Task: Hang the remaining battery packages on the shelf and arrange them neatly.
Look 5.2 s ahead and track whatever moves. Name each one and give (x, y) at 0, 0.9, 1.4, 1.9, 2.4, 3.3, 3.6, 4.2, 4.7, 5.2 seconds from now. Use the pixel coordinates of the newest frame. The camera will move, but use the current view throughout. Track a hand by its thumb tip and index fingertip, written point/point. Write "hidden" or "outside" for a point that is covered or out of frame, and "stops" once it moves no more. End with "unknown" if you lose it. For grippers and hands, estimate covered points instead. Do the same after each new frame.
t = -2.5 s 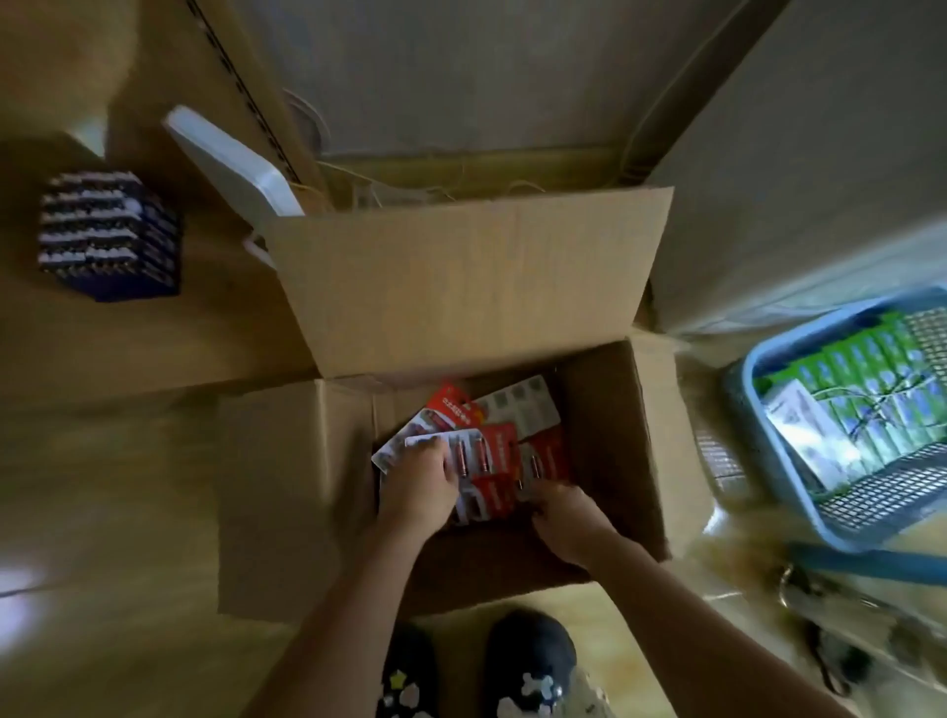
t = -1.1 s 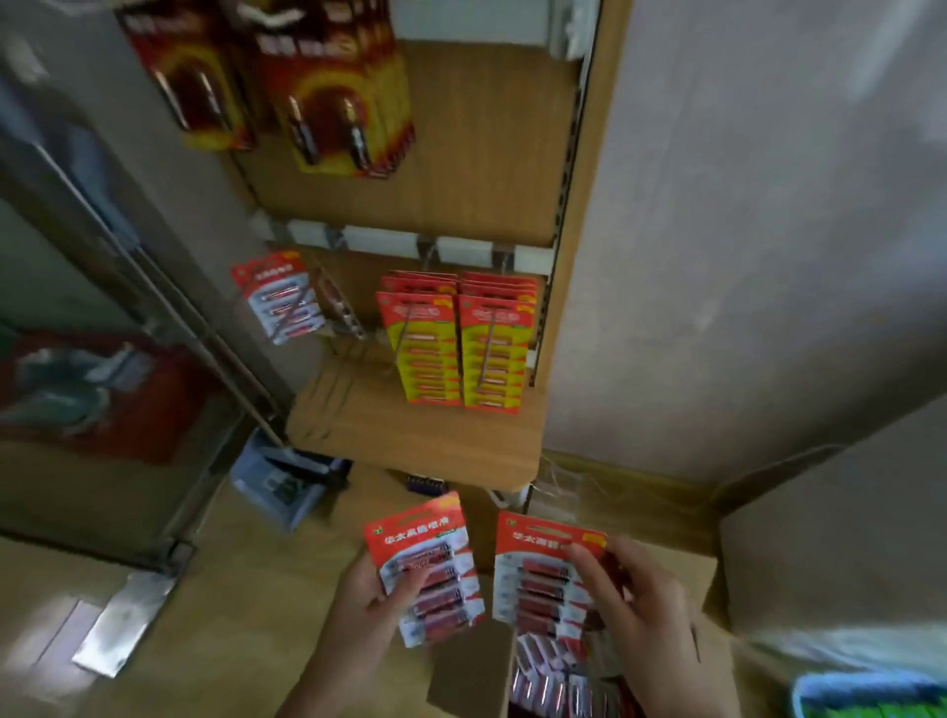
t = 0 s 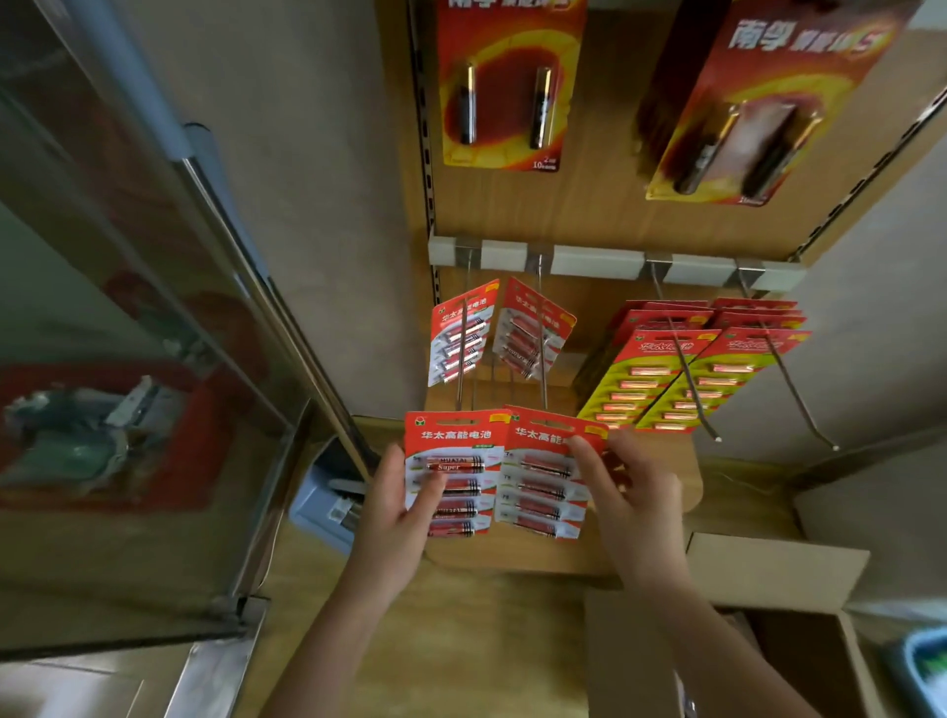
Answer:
red and white battery pack: (451, 474) (459, 354) (462, 342) stops
red and white battery pack: (547, 474) (530, 345) stops
red and white battery pack: (676, 643) (676, 643) (676, 643) (676, 643) (676, 643) (678, 642) (718, 654) (788, 662) (539, 581) (448, 480)
red and white battery pack: hidden hidden hidden hidden (806, 691) (731, 685) (765, 695) (894, 637) (660, 555) (551, 477)
left hand: (445, 468)/(444, 444) (454, 345)/(451, 342) (473, 440)/(464, 424) (676, 639)/(671, 638) (757, 707)/(751, 705) (692, 666)/(663, 636) (736, 669)/(713, 653) (812, 664)/(779, 634) (572, 592)/(539, 552) (476, 491)/(449, 454)
right hand: (576, 441)/(579, 462) (555, 326)/(553, 345) (572, 435)/(567, 410) (814, 651)/(793, 637) (848, 702)/(827, 695) (730, 672)/(721, 679) (758, 681)/(757, 680) (897, 632)/(877, 615) (665, 546)/(668, 538) (558, 468)/(556, 456)

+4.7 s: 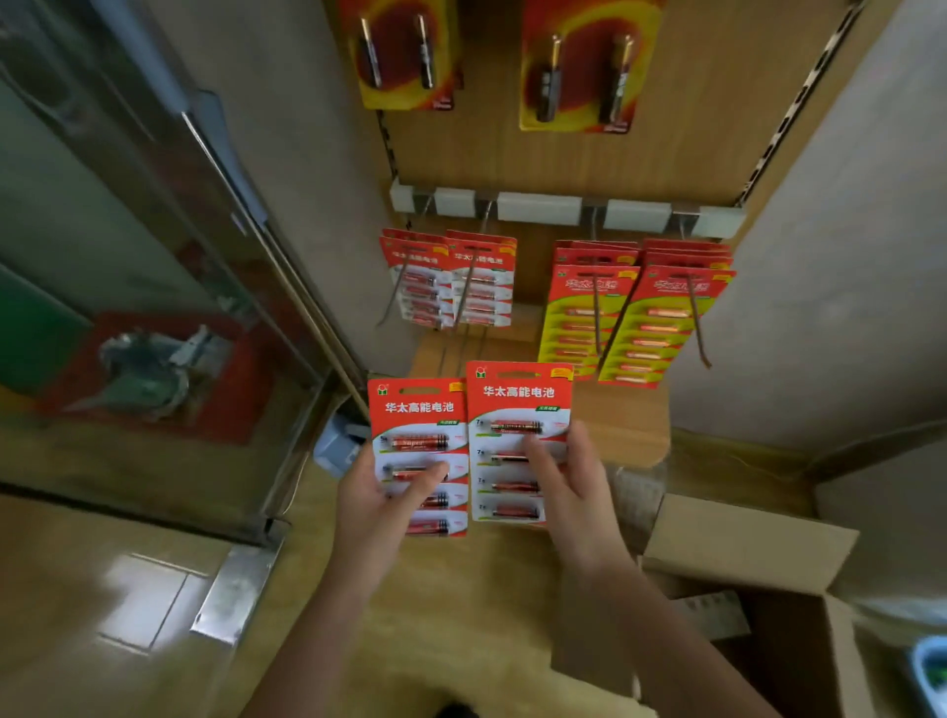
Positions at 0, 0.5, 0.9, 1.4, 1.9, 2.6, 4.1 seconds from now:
red and white battery pack: (419, 454) (365, 376) (370, 375) (405, 303) (410, 284) stops
red and white battery pack: (518, 441) (448, 379) (451, 382) (475, 310) (476, 288) stops
red and white battery pack: hidden hidden hidden hidden hidden (703, 682) (679, 672)
left hand: (446, 467)/(428, 436) (389, 388)/(376, 360) (390, 389)/(381, 362) (424, 299)/(407, 291) (417, 344)/(397, 329) (643, 592)/(650, 597) (653, 643)/(647, 633)
right hand: (526, 436)/(526, 427) (458, 373)/(456, 363) (461, 381)/(461, 367) (483, 306)/(487, 307) (500, 357)/(520, 338) (761, 617)/(742, 614) (701, 682)/(695, 660)

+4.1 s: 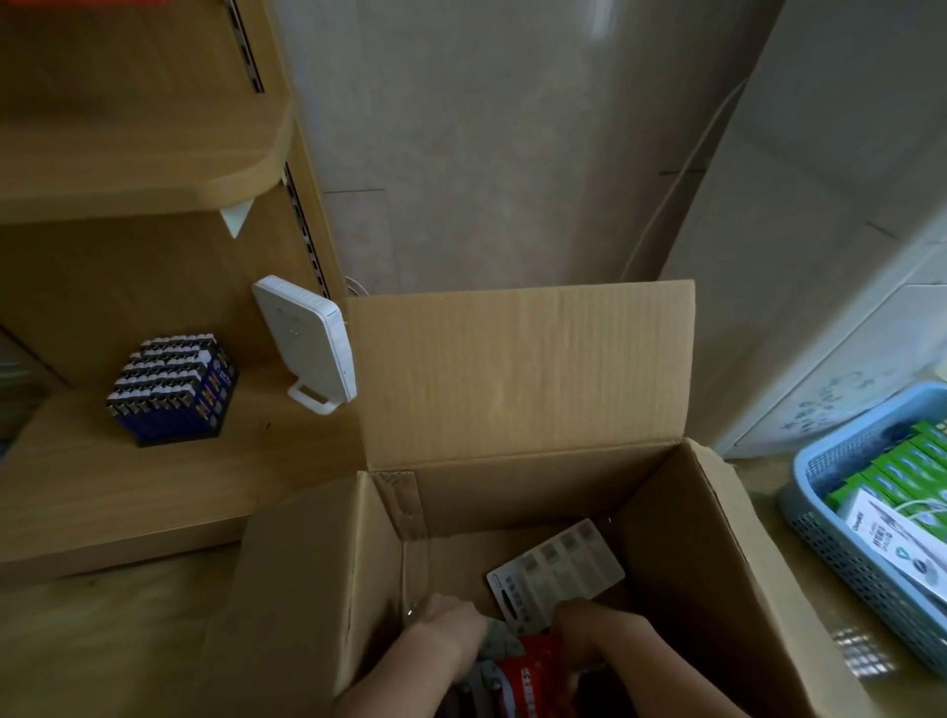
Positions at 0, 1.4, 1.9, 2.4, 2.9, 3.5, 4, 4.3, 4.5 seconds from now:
red and white battery pack: (491, 651) hidden hidden hidden outside outside stops
red and white battery pack: (533, 681) hidden hidden hidden outside outside stops
red and white battery pack: hidden hidden hidden hidden hidden (495, 676) (495, 676) (495, 676) (513, 685)

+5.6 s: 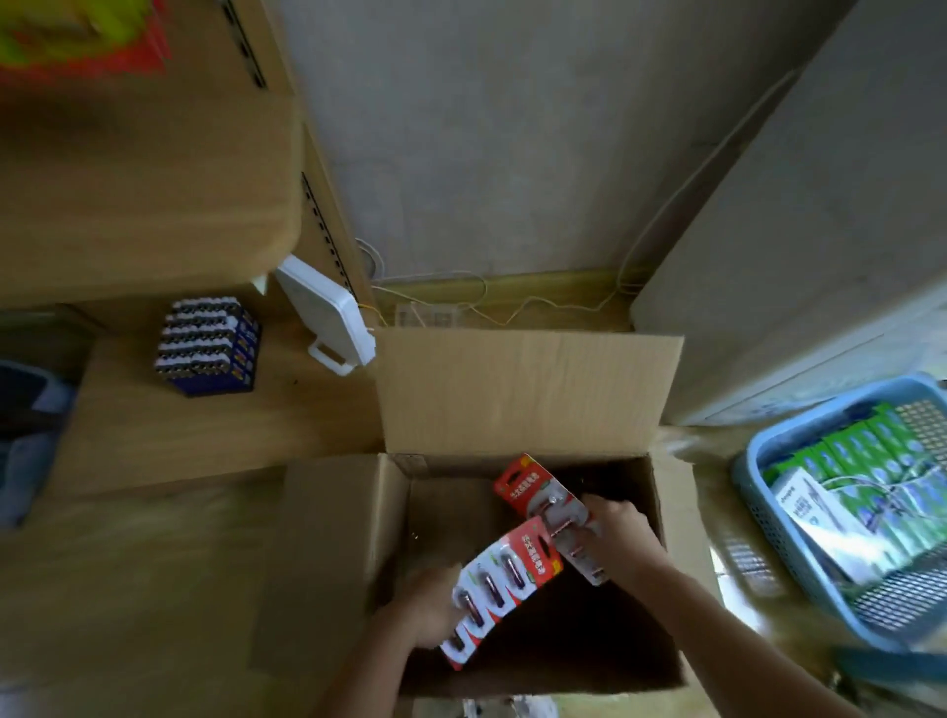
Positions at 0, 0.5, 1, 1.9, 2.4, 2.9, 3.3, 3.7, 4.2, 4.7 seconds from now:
red and white battery pack: (496, 589) outside hidden hidden hidden hidden hidden hidden hidden hidden
red and white battery pack: (559, 518) (431, 371) hidden hidden hidden hidden hidden hidden hidden hidden

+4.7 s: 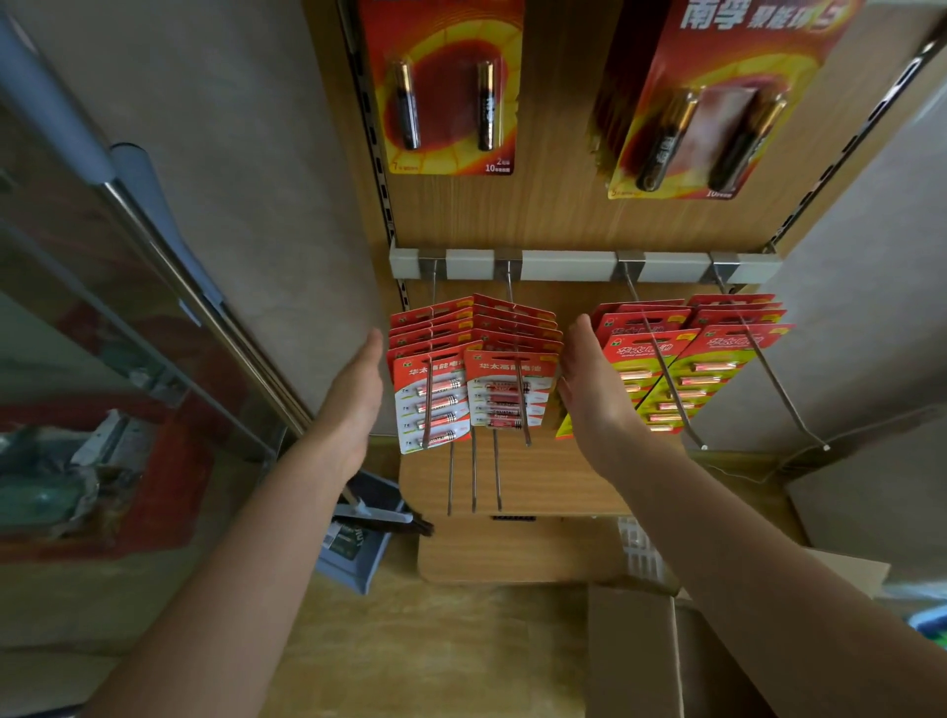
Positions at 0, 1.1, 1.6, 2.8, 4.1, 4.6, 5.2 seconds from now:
left hand: (380, 327)/(403, 343) (539, 388)/(538, 380) (615, 358)/(599, 306) (610, 307)/(612, 301) (622, 296)/(596, 309) (636, 215)/(649, 168) outside
right hand: (575, 319)/(531, 340) (635, 494)/(618, 464) (804, 370)/(793, 323) (688, 279)/(678, 276) (803, 295)/(747, 310) (895, 183)/(835, 152) outside

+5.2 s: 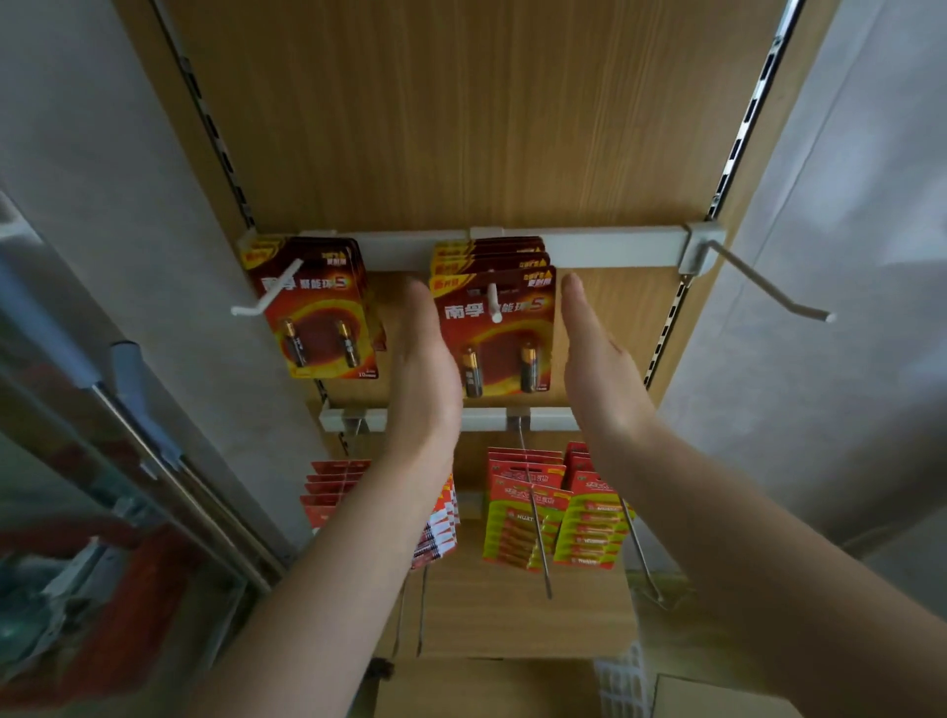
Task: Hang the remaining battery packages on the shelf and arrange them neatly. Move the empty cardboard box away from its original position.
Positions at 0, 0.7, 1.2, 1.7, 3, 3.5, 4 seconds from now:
dark red and gold two-battery pack: (496, 329) (511, 374) (274, 395) (309, 373) (323, 318) stops
left hand: (415, 279)/(428, 272) (448, 359)/(456, 349) (156, 365)/(181, 359) (217, 344)/(226, 337) (297, 415)/(318, 386) (432, 295)/(463, 281) (457, 408)/(469, 400)
right hand: (573, 270)/(555, 269) (541, 346)/(524, 345) (262, 343)/(267, 365) (294, 324)/(296, 331) (409, 405)/(404, 375) (554, 267)/(488, 275) (598, 403)/(576, 391)

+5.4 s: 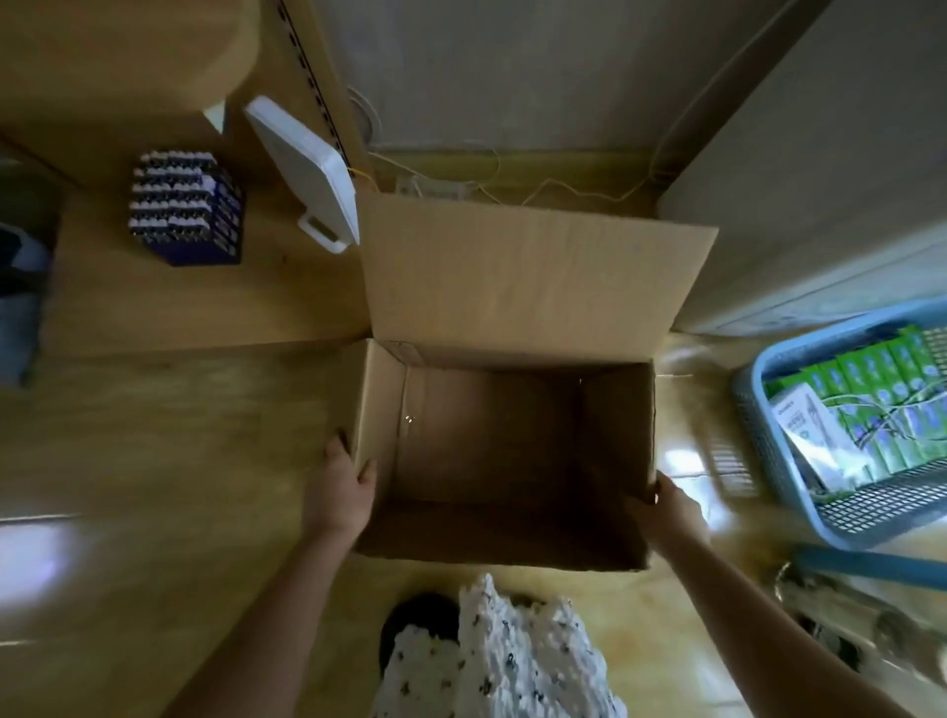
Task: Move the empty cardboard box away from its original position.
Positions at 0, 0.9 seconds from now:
open cardboard box: (506, 437) outside

